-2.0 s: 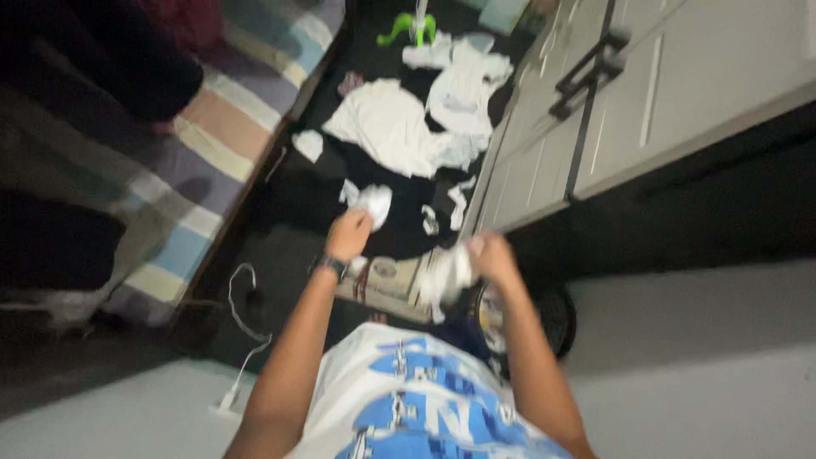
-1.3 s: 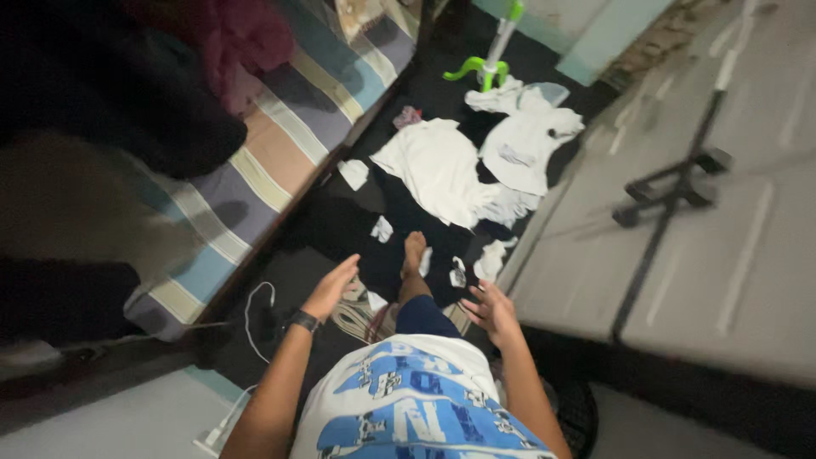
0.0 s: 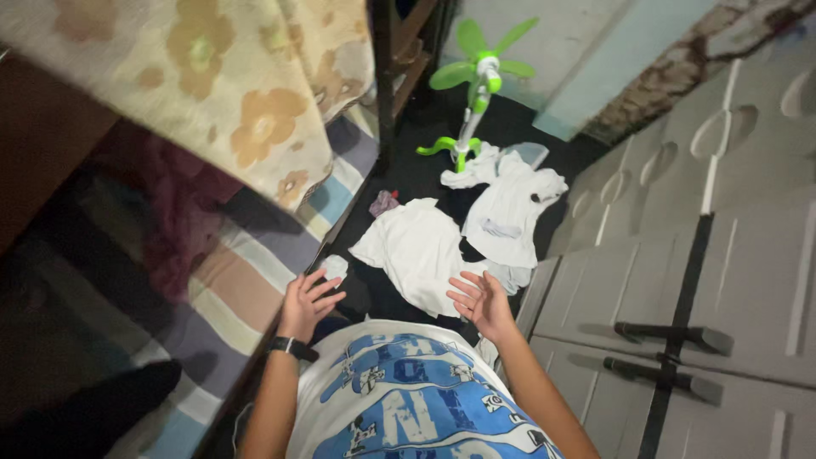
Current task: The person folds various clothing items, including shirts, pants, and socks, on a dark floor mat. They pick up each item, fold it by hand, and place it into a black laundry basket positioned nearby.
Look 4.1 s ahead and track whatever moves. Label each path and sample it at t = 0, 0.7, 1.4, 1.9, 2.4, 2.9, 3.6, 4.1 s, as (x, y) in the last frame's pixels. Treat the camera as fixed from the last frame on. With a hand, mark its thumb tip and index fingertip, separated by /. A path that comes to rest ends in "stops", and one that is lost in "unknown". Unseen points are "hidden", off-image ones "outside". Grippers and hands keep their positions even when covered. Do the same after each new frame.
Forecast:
light blue garment: (525, 156) (525, 156) (525, 156) (525, 156) (525, 156) (525, 156) (518, 160) (560, 121)
left hand: (299, 276)/(325, 271) (392, 190)/(416, 202) (455, 199)/(472, 214) (524, 125)/(543, 133) (571, 44)/(590, 53) (552, 70)/(561, 82) (505, 138)/(505, 142) (543, 119)/(539, 134)
right hand: (486, 274)/(462, 275) (510, 308)/(487, 282) (570, 288)/(543, 260) (515, 161)/(506, 160) (556, 82)/(533, 85) (558, 124)/(549, 130) (532, 167)/(535, 167) (551, 141)/(557, 138)

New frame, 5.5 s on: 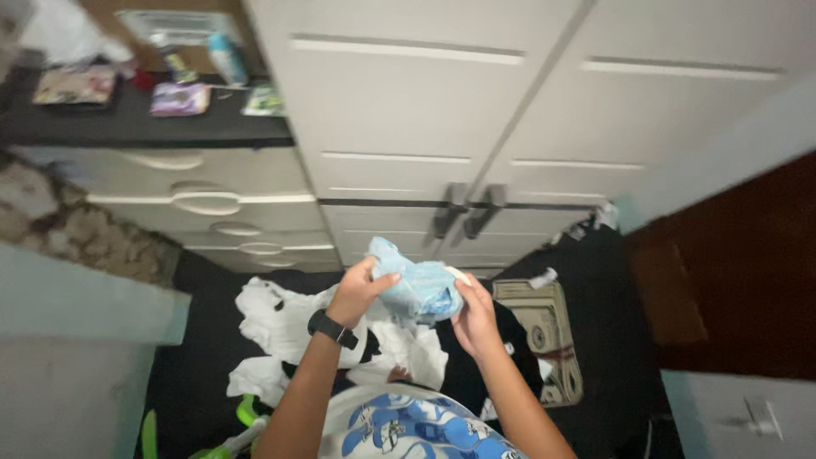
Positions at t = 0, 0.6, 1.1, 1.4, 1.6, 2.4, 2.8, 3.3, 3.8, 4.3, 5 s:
light blue garment: (418, 286) (467, 292) (545, 373) (527, 379) (559, 376) (586, 238) (569, 221) stops
left hand: (396, 276)/(400, 266) (486, 285)/(491, 275) (568, 366)/(585, 340) (581, 346)/(568, 350) (601, 338)/(594, 344) (541, 287)/(528, 276) (509, 300)/(490, 288) (396, 343)/(396, 337) (289, 371)/(297, 357) (230, 329)/(230, 326) (242, 360)/(250, 349)
right hand: (458, 279)/(448, 271) (530, 337)/(526, 326) (600, 400)/(579, 367) (597, 385)/(594, 373) (603, 395)/(595, 389) (656, 239)/(655, 232) (622, 249)/(614, 253) (507, 318)/(499, 326) (352, 297)/(349, 308) (257, 353)/(264, 366) (275, 300)/(281, 301)

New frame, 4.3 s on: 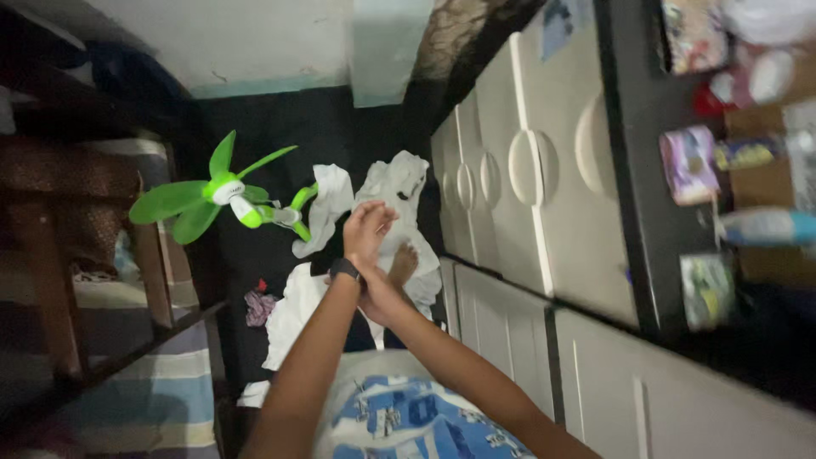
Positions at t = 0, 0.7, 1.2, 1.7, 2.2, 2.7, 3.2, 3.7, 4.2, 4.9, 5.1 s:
white sock with black print: (408, 173) (408, 173) (409, 181) (396, 260) (410, 246) outside outside outside outside outside outside
left hand: (377, 217)/(379, 211) (343, 198)/(354, 198) (365, 218)/(366, 215) (379, 263)/(378, 267) (415, 226)/(427, 221) outside outside outside outside outside outside
right hand: (358, 262)/(344, 265) (404, 194)/(403, 197) (402, 203)/(406, 200) (398, 268)/(398, 267) (395, 292)/(403, 276) outside outside outside outside outside outside

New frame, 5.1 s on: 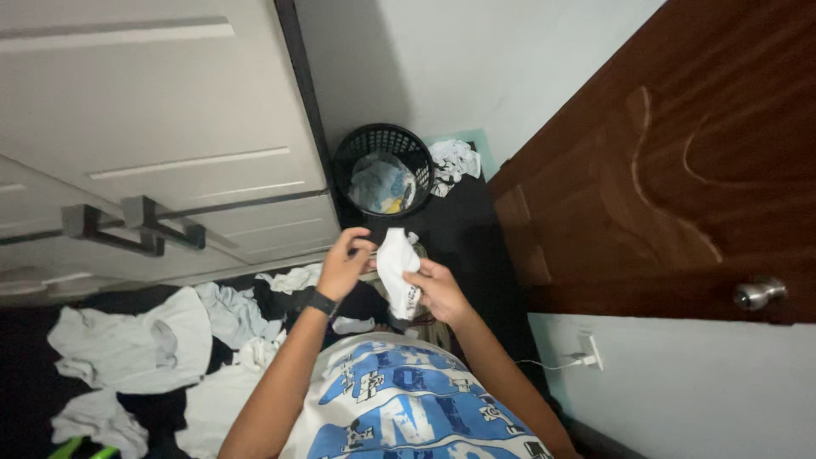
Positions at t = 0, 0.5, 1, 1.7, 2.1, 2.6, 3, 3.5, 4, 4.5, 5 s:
white sock with black print: (399, 272) (420, 208) hidden hidden hidden hidden hidden hidden hidden hidden hidden
white ankle sock: (165, 342) (165, 342) (165, 342) (165, 342) (165, 342) (165, 342) (165, 342) (153, 348) outside outside (81, 371)
left hand: (367, 249)/(366, 236) (330, 265)/(328, 253) (273, 313)/(277, 301) outside outside outside outside outside/(55, 450) outside outside (51, 376)/(60, 363)
right hand: (407, 275)/(400, 264) (435, 228)/(438, 199) (374, 247)/(365, 249) (117, 325)/(114, 348) (35, 365)/(53, 376) (34, 383)/(52, 384) (130, 361)/(147, 355) (145, 361)/(152, 359) outside outside (87, 414)/(102, 388)

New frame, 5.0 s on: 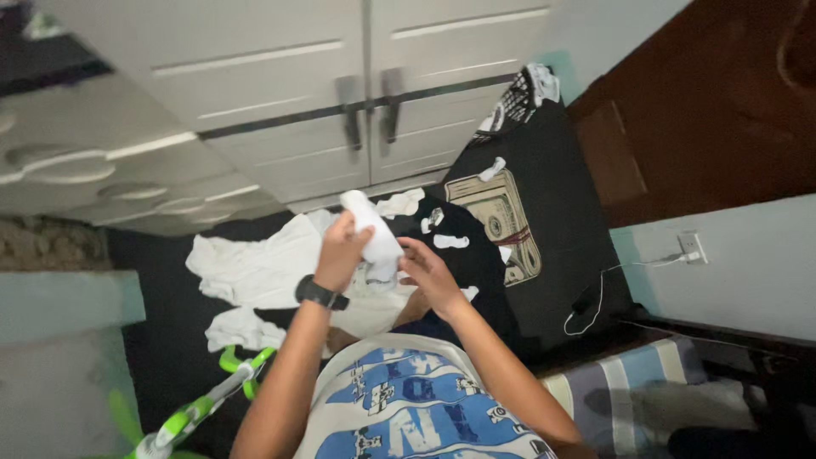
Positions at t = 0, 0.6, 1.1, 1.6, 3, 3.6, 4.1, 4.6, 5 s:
white ankle sock: (374, 236) (520, 223) (581, 215) (570, 208) hidden hidden hidden hidden hidden
left hand: (370, 232)/(371, 224) (499, 181)/(520, 182) (540, 123)/(565, 130) (534, 115)/(554, 121) (379, 298)/(376, 261) (287, 430)/(279, 393) (220, 444)/(219, 414) (249, 420)/(250, 400) (263, 416)/(266, 396)
right hand: (402, 264)/(398, 248) (549, 226)/(537, 216) (617, 218)/(603, 208) (597, 198)/(585, 199) (484, 157)/(449, 178) (291, 262)/(286, 290) (229, 314)/(241, 326) (269, 343)/(278, 340) (265, 342)/(266, 335)

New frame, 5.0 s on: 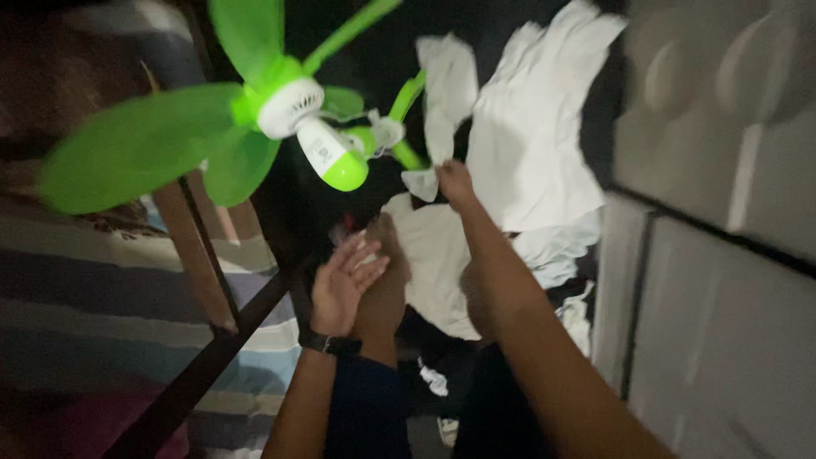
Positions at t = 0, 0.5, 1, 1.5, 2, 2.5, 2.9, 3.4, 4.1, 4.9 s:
white T-shirt: (445, 105) (493, 274) outside hidden hidden hidden hidden hidden outside outside
left hand: (334, 253)/(363, 235) (442, 294)/(453, 261) outside unknown
right hand: (433, 162)/(441, 160) (523, 345)/(517, 341) outside unknown

